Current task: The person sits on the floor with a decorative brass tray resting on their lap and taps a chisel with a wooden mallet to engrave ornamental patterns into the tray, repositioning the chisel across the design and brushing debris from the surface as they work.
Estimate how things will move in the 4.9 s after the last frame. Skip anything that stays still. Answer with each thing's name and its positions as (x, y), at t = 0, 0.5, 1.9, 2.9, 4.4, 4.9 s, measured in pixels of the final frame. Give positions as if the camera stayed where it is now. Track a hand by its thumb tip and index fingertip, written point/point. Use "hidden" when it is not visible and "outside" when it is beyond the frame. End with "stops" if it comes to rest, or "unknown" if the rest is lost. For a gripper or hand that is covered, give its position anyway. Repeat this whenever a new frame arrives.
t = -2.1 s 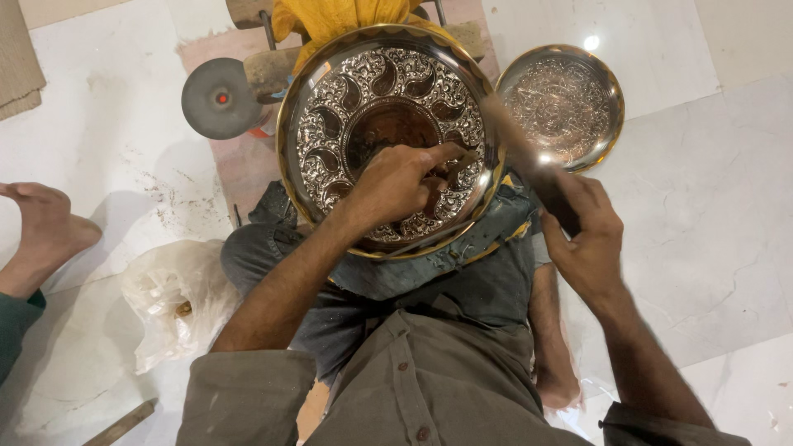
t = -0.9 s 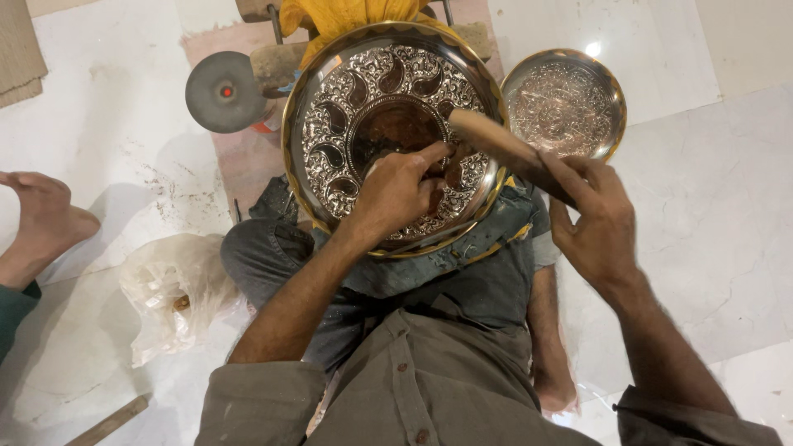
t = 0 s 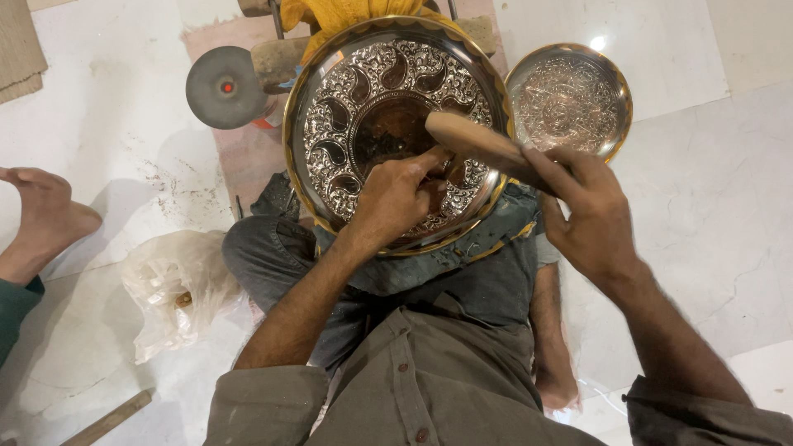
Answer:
wooden mallet: (498, 151) (507, 145) (492, 136) (465, 126) (481, 146) (461, 148)
small metal chisel: (442, 166) (440, 165) (423, 165) (420, 174) (409, 189) (410, 187)
left hand: (446, 186)/(456, 152) (438, 182)/(447, 147) (431, 185)/(424, 149) (432, 192)/(421, 159) (427, 196)/(411, 170) (427, 199)/(408, 174)
right hand: (543, 193)/(528, 148) (556, 184)/(535, 137) (542, 164)/(508, 126) (520, 160)/(495, 112) (520, 164)/(470, 136) (506, 178)/(457, 138)

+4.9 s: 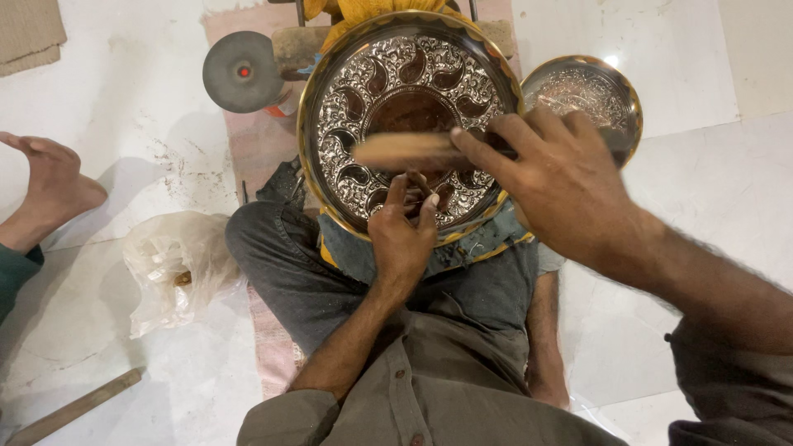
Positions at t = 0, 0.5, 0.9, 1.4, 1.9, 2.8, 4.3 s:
wooden mallet: (471, 149) (452, 141) (460, 157) (451, 158) (476, 163) (486, 168) (461, 137)
small metal chisel: (416, 185) (415, 183) (414, 194) (414, 193) (418, 205) (404, 168) (413, 171)
left hand: (433, 198)/(416, 172) (433, 200)/(420, 181) (433, 200)/(421, 188) (436, 202)/(425, 196) (439, 206)/(428, 204) (416, 191)/(410, 159) (422, 190)/(418, 158)
right hand: (513, 182)/(469, 138) (509, 168)/(462, 124) (498, 182)/(459, 147) (497, 184)/(454, 144) (486, 193)/(457, 153) (520, 200)/(506, 158) (523, 182)/(496, 129)

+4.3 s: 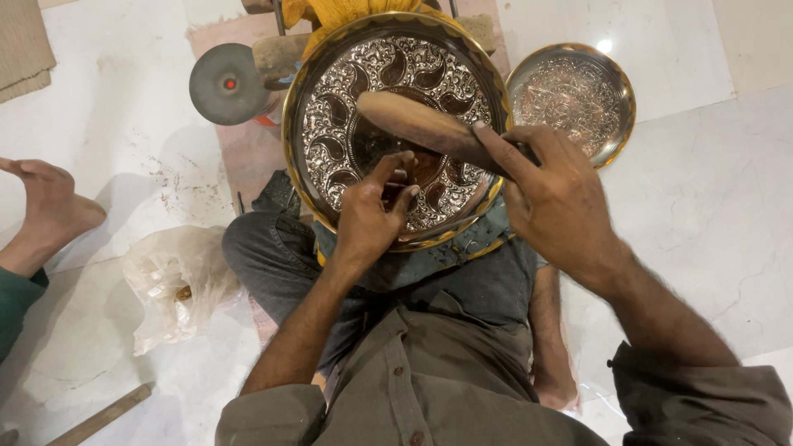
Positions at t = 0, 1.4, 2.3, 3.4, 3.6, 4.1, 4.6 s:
wooden mallet: (449, 135) (495, 156) (525, 190) (532, 236) (534, 238) (521, 238) (504, 216)
small metal chisel: (405, 171) (426, 169) (444, 180) (452, 200) (452, 200) (452, 198) (446, 193)
left hand: (416, 190)/(409, 158) (420, 189)/(435, 157) (427, 198)/(452, 172) (423, 201)/(451, 199) (422, 202)/(454, 198) (421, 205)/(451, 195) (416, 201)/(452, 189)
right hand: (515, 176)/(483, 125) (532, 207)/(522, 155) (526, 243)/(544, 194) (517, 271)/(549, 231) (518, 273)/(548, 234) (517, 272)/(534, 226) (522, 261)/(528, 220)

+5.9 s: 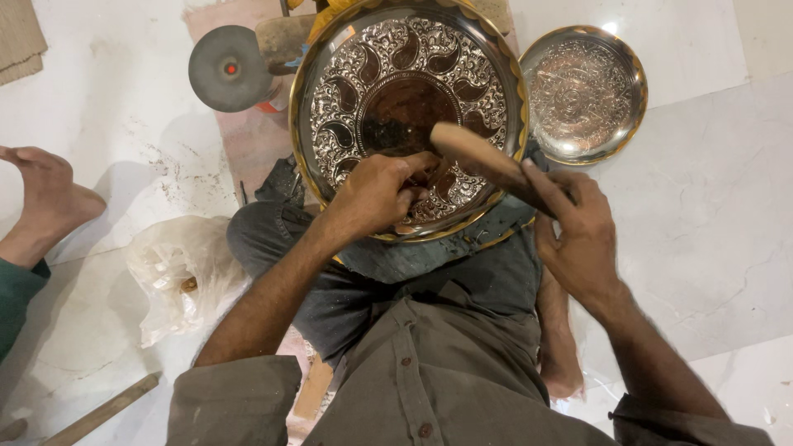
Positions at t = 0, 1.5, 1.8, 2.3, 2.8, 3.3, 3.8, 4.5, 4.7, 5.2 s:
wooden mallet: (501, 170) (471, 139) (472, 145) (470, 142) (499, 178) (527, 213) (522, 241) (540, 236) (542, 234) (514, 221)
small metal chisel: (435, 173) (411, 171) (404, 179) (399, 176) (441, 160) (459, 180) (461, 195) (465, 189) stops
left hand: (420, 191)/(440, 162) (408, 194)/(407, 161) (407, 197)/(404, 163) (408, 195)/(395, 165) (426, 177)/(455, 149) (431, 183)/(457, 180) (426, 191)/(471, 189) (432, 192)/(468, 185) stops
right hand: (542, 214)/(527, 165) (523, 177)/(493, 132) (524, 160)/(487, 133) (521, 167)/(486, 132) (538, 224)/(525, 178) (527, 259)/(547, 216) (512, 276)/(540, 237) (517, 268)/(553, 230) (517, 266)/(553, 226) (515, 263)/(531, 220)

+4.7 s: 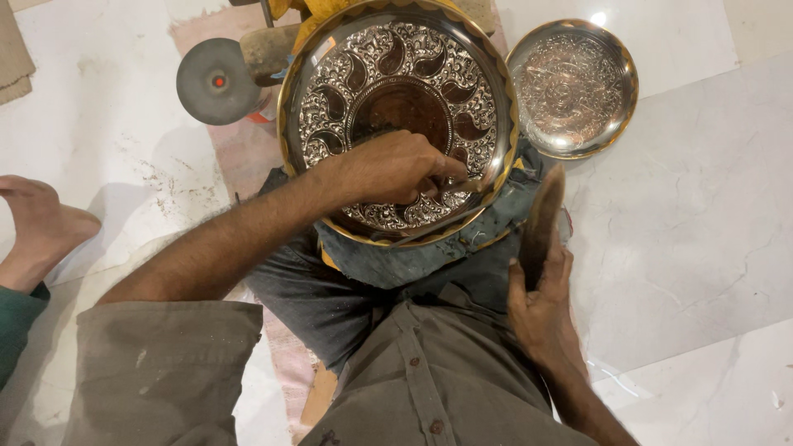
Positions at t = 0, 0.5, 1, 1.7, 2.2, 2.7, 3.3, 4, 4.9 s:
wooden mallet: (540, 230) (511, 219) (525, 216) (542, 208) (547, 192) (527, 178) (536, 153) (519, 130) (480, 120)
small metal chisel: (461, 187) (459, 185) (456, 181) (452, 174) (449, 170) (446, 167) (437, 162) (427, 158) (408, 161)
left hand: (422, 190)/(458, 183) (420, 187)/(463, 179) (420, 182)/(460, 175) (422, 181)/(462, 165) (427, 187)/(452, 164) (421, 186)/(447, 160) (421, 185)/(437, 154) (416, 184)/(426, 150) (400, 188)/(406, 150)
right hand: (517, 264)/(550, 222) (514, 261)/(528, 217) (528, 254)/(545, 208) (529, 241)/(553, 197) (534, 233)/(560, 183) (536, 226)/(540, 170) (540, 203)/(552, 150) (536, 185)/(540, 122) (532, 168)/(508, 111)

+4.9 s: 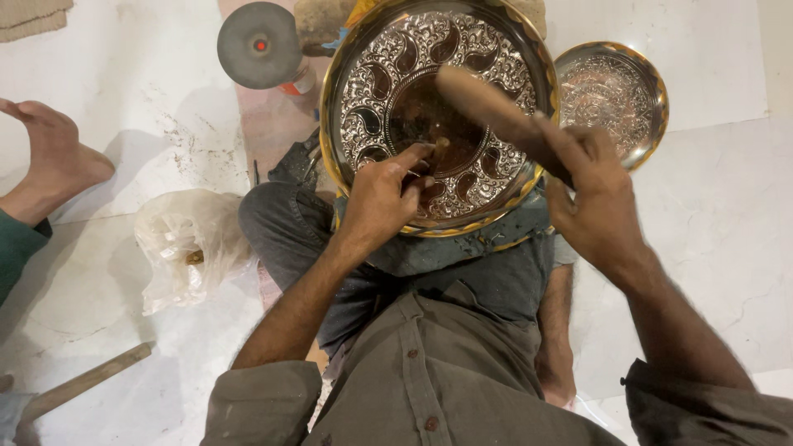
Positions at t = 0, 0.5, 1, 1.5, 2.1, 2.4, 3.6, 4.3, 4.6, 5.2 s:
wooden mallet: (514, 124) (499, 115) (486, 131) (481, 133) (460, 109) (481, 138) (476, 133) (470, 137) (491, 142) (580, 71)
small metal chisel: (434, 155) (426, 154) (420, 161) (414, 167) (411, 163) (409, 173) (406, 173) (399, 172) (343, 138) (356, 119)
left hand: (422, 180)/(434, 143) (421, 182)/(426, 148) (418, 182)/(420, 145) (421, 185)/(417, 153) (420, 187)/(410, 152) (420, 187)/(407, 157) (420, 191)/(404, 161) (417, 188)/(401, 165) (370, 150)/(352, 128) (379, 132)/(363, 118)
right hand: (557, 179)/(545, 119) (548, 167)/(529, 107) (541, 157)/(503, 126) (541, 151)/(492, 121) (535, 146)/(492, 107) (524, 157)/(480, 128) (531, 152)/(479, 120) (536, 165)/(498, 124) (537, 184)/(523, 133) (538, 139)/(556, 118)

